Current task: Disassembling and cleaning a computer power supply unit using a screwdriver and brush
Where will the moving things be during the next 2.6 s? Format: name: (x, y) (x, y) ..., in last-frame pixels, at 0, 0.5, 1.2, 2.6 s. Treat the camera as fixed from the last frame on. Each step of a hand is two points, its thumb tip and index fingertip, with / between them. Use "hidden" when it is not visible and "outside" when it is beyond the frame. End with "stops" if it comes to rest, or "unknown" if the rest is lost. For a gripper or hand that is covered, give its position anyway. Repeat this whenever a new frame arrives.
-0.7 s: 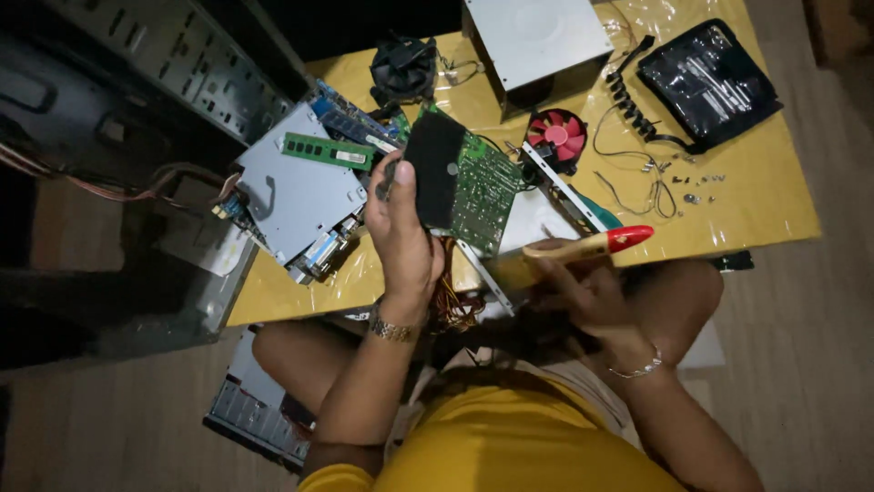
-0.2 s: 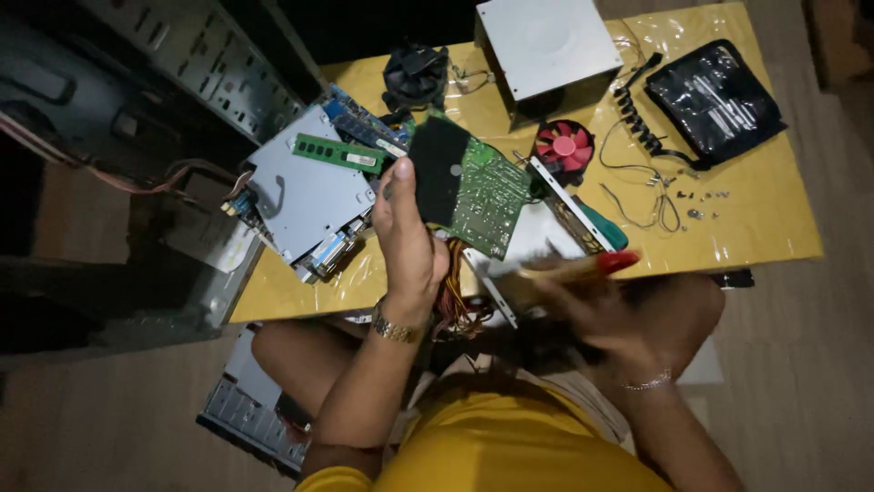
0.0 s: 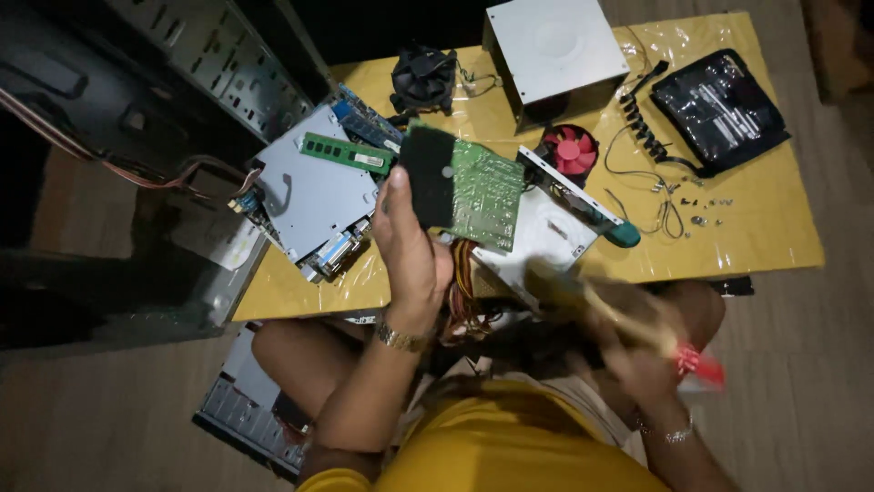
green circuit board with black sheet: (460, 187) (433, 220) (435, 220) (443, 189)
wooden brush with red tip: (621, 321) (630, 359) (639, 320) (632, 302)
open metal power supply base: (549, 230) (529, 226) (526, 218) (526, 218)
red cooling fan: (568, 152) (521, 138) (506, 131) (506, 131)
left hand: (395, 174)/(414, 168) (378, 240)/(387, 216) (401, 247)/(379, 217) (494, 269)/(455, 251)
right hand: (581, 312)/(596, 293) (615, 357)/(624, 313) (623, 310)/(630, 274) (603, 293)/(630, 260)

